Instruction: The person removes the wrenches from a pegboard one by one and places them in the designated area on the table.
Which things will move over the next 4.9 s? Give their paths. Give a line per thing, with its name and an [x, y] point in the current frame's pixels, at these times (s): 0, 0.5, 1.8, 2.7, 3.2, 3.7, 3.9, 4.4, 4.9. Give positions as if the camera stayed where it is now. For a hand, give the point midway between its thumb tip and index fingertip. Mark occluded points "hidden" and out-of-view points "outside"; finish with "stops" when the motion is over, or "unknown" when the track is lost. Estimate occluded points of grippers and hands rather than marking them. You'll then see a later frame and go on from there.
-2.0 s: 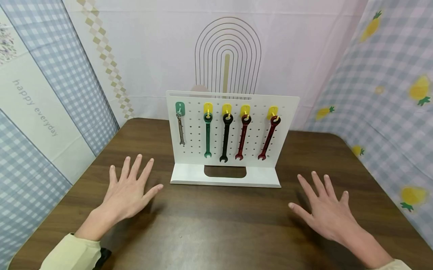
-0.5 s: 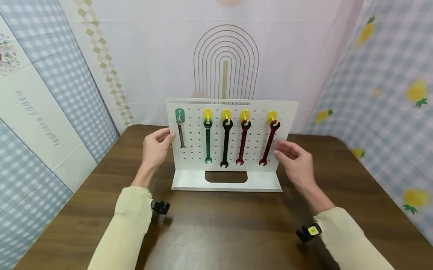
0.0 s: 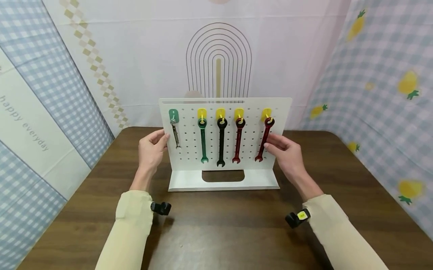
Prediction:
red combination wrench: [265, 140] [264, 141] [266, 146] [267, 145] [269, 144] [279, 145] [282, 146] [286, 151] [290, 153]
right hand: [266, 139] [265, 139] [266, 140] [267, 139] [269, 138] [278, 138] [281, 140] [285, 143] [289, 145]

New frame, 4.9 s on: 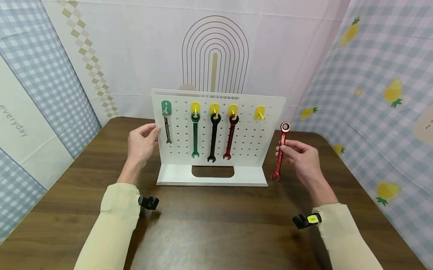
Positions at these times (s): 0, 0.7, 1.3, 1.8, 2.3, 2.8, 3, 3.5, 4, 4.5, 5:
red combination wrench: [281, 152] [289, 157] [294, 162] [299, 164] [304, 165] [311, 169] [313, 171] [317, 173] [320, 174] stops
right hand: [280, 144] [289, 148] [295, 151] [299, 152] [304, 154] [310, 158] [312, 159] [315, 161] [317, 164] [319, 165] [321, 167]

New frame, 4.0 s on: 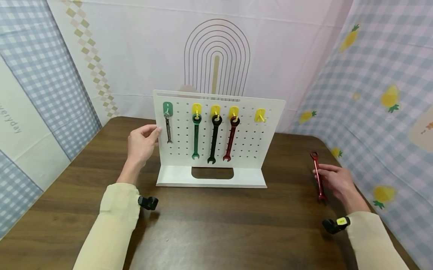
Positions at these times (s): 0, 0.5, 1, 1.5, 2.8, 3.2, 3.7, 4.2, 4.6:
right hand: [315, 167] [317, 168] [319, 169] [317, 170] [320, 174] stops

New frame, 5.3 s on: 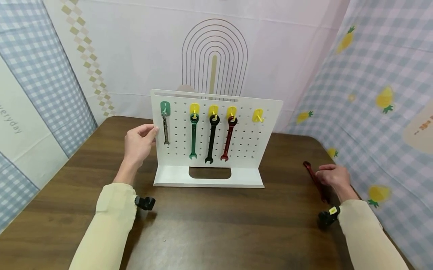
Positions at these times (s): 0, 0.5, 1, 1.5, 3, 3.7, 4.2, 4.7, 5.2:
right hand: [319, 172] [310, 163] [297, 160] [289, 158] [271, 155] [264, 153] [261, 152] [257, 150] [254, 150]

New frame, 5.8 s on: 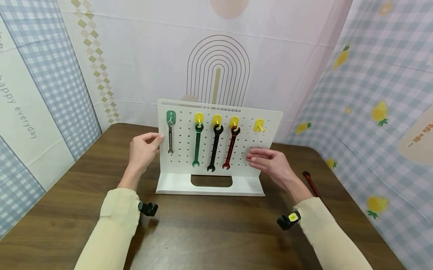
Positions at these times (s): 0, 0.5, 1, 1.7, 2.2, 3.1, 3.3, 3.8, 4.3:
right hand: [252, 155] [249, 153] [247, 152] [245, 151] [243, 150] [239, 148] [238, 148] [236, 147] [235, 147]

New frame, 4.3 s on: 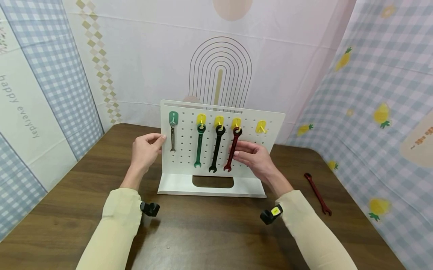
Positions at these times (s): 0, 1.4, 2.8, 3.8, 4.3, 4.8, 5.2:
red combination wrench: [233, 149] [233, 154] [236, 156] [237, 154] [244, 157] [247, 161] [250, 165]
right hand: [236, 148] [234, 150] [236, 149] [238, 148] [244, 151] [248, 153] [251, 156]

